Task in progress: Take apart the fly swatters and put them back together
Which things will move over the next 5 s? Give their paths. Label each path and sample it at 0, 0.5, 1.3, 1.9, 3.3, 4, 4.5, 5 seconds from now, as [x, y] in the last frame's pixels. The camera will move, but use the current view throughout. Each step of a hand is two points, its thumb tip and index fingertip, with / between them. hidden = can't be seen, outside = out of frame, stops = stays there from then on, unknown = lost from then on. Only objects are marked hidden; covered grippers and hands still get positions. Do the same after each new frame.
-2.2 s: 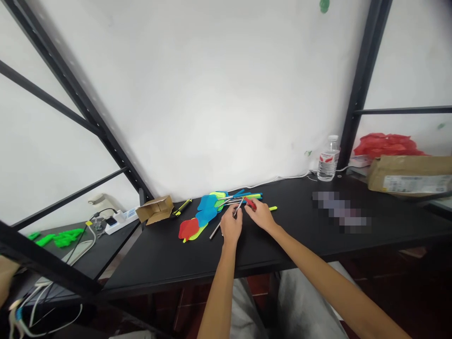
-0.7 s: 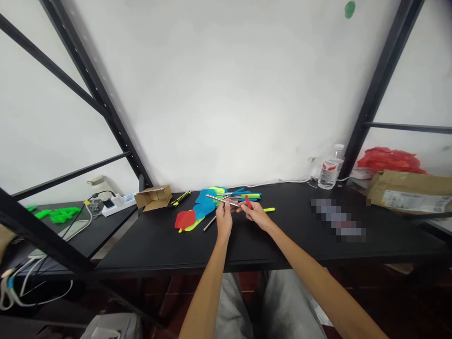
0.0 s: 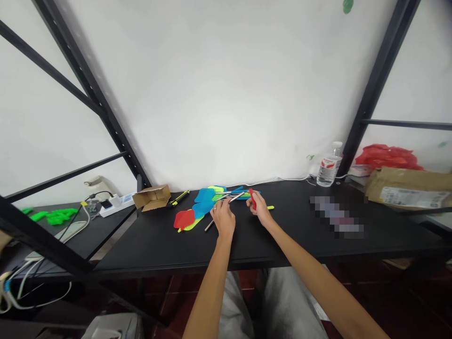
red swatter handle grip: [252, 198] [256, 190] [262, 191] [260, 192] [258, 193] [255, 195] [250, 196] [248, 197]
left hand: [227, 207]/[232, 198] [227, 208]/[233, 201] [227, 208]/[233, 203] [228, 208]/[233, 203] [228, 209]/[233, 204] [236, 207]/[240, 201] stops
right hand: [252, 193]/[247, 193] [253, 193]/[254, 186] [262, 188]/[256, 194] [261, 189]/[254, 193] [259, 190]/[252, 194] [254, 192]/[248, 197] [262, 189]/[257, 190] [260, 191]/[257, 192]

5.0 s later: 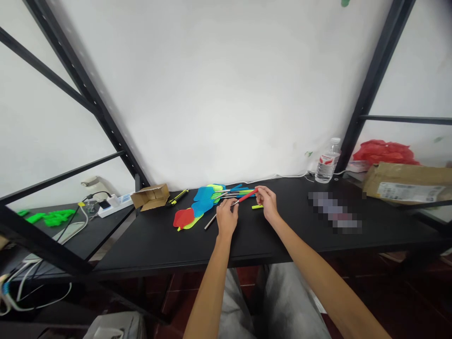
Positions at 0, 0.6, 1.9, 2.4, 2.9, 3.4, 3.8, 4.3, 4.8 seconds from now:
red fly swatter head: [184, 218] [184, 218] [184, 218] [184, 218] [184, 218] [184, 218] [188, 216] [178, 210] [199, 188]
left hand: [236, 205]/[239, 201] [236, 205]/[238, 200] [238, 205]/[239, 201] [239, 205]/[240, 201] [239, 206]/[239, 200] [209, 206]/[206, 200] [197, 220]/[186, 220] [177, 212]/[171, 216] [196, 195]/[194, 196]
right hand: [259, 189]/[256, 189] [255, 190]/[252, 191] [254, 189]/[251, 193] [255, 189]/[258, 200] [250, 191]/[248, 197] [255, 190]/[252, 191] stops

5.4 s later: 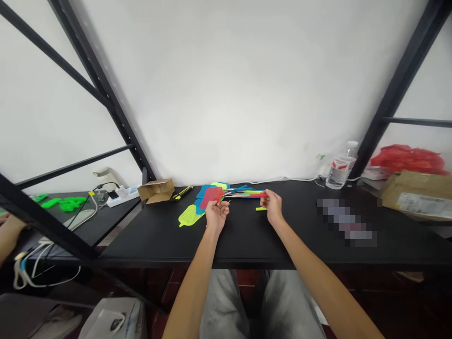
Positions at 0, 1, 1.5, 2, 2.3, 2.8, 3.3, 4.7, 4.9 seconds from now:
red fly swatter head: [213, 197] [211, 199] [212, 199] [214, 200] [212, 199] [213, 200] [209, 198] [209, 207] [209, 207]
red swatter handle grip: [259, 195] [260, 199] [261, 199] [261, 199] [257, 199] [258, 199] [254, 199] [250, 205] [250, 205]
yellow swatter handle grip: [261, 208] [261, 208] [261, 208] [261, 208] [261, 208] [261, 208] [261, 208] [254, 204] [250, 204]
metal rod of yellow swatter: [219, 215] [219, 215] [219, 215] [219, 215] [219, 215] [219, 215] [219, 215] [211, 227] [212, 229]
left hand: [217, 202]/[218, 205] [221, 204]/[221, 209] [223, 204]/[221, 210] [225, 205]/[225, 212] [225, 205]/[224, 211] [224, 205]/[224, 211] [218, 202]/[219, 209] [226, 212]/[227, 205] [227, 213]/[231, 206]
right hand: [265, 190]/[262, 195] [268, 191]/[265, 195] [269, 190]/[267, 196] [270, 188]/[270, 200] [268, 188]/[269, 201] [266, 189]/[266, 197] [259, 191]/[258, 195] [259, 207]/[256, 200] [256, 207]/[250, 201]

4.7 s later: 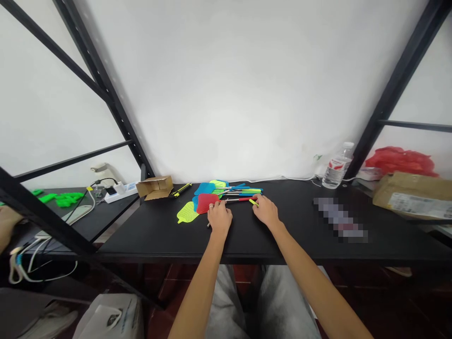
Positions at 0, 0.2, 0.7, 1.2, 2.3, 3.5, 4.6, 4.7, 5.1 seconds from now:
metal rod of yellow swatter: [210, 223] [211, 225] [233, 215] [225, 196] [228, 200] [230, 201] stops
left hand: [225, 209]/[226, 203] [226, 210]/[230, 203] [238, 214]/[242, 210] [228, 199]/[225, 191] [213, 194]/[218, 200] [216, 197]/[216, 203] [229, 196]/[233, 205] [226, 195]/[229, 204] [227, 196]/[226, 209]
right hand: [257, 205]/[254, 198] [254, 205]/[248, 199] [251, 206]/[244, 203] [250, 203]/[244, 200] [245, 204]/[241, 204] [245, 203]/[240, 201] [242, 209]/[238, 208] stops

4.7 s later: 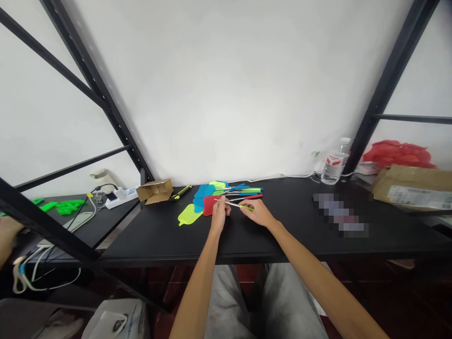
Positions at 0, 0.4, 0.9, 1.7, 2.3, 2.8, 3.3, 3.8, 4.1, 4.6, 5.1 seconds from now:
yellow fly swatter head: [189, 215] [189, 215] [189, 215] [189, 215] [218, 231] [213, 201] [208, 192] stops
left hand: [225, 195]/[229, 204] [227, 196]/[227, 209] [231, 197]/[229, 211] [222, 206]/[220, 209] [226, 258]/[222, 237] [208, 200]/[209, 200] [205, 197]/[193, 193] [204, 197]/[195, 196] [205, 197]/[195, 195] stops

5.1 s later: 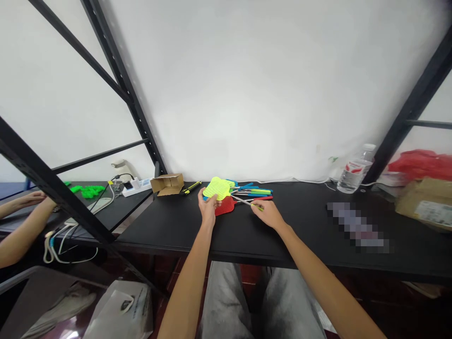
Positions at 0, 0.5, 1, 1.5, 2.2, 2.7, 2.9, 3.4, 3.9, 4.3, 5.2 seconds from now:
red fly swatter head: [225, 206] [225, 206] [225, 206] [225, 206] [225, 206] [225, 206] [227, 207] [228, 204] [228, 204] [205, 206] [196, 204]
red swatter handle grip: [264, 198] [264, 198] [264, 198] [264, 198] hidden hidden hidden [263, 199] hidden hidden [223, 244]
yellow fly swatter head: [218, 188] [220, 187] [222, 187] [225, 188] [216, 193] [214, 199] [215, 198] [211, 201] [210, 201] [206, 199] [198, 198]
yellow swatter handle grip: [260, 207] [260, 207] [260, 207] [259, 207] [251, 197] [246, 195] [249, 198] [254, 197] [250, 197] [245, 206] hidden
bunch of blue and yellow fly swatters: [234, 186] [234, 186] [234, 186] [234, 186] [234, 186] [234, 186] [207, 190] [210, 190] [210, 189] [208, 190] [217, 186]
left hand: [217, 194]/[205, 188] [219, 195]/[208, 187] [222, 196]/[212, 186] [225, 197]/[214, 187] [215, 198]/[207, 194] [214, 203]/[211, 197] [223, 202]/[221, 198] [234, 207]/[230, 197] [234, 206]/[229, 197] [226, 202]/[228, 197] [229, 211]/[223, 200]
right hand: [254, 206]/[250, 207] [254, 206]/[251, 207] [255, 205]/[252, 210] [255, 205]/[253, 211] [248, 196]/[247, 195] [240, 196]/[240, 186] [244, 199]/[244, 189] [257, 190]/[256, 187] [246, 198]/[247, 188] [242, 210]/[245, 197] [234, 212]/[232, 204]

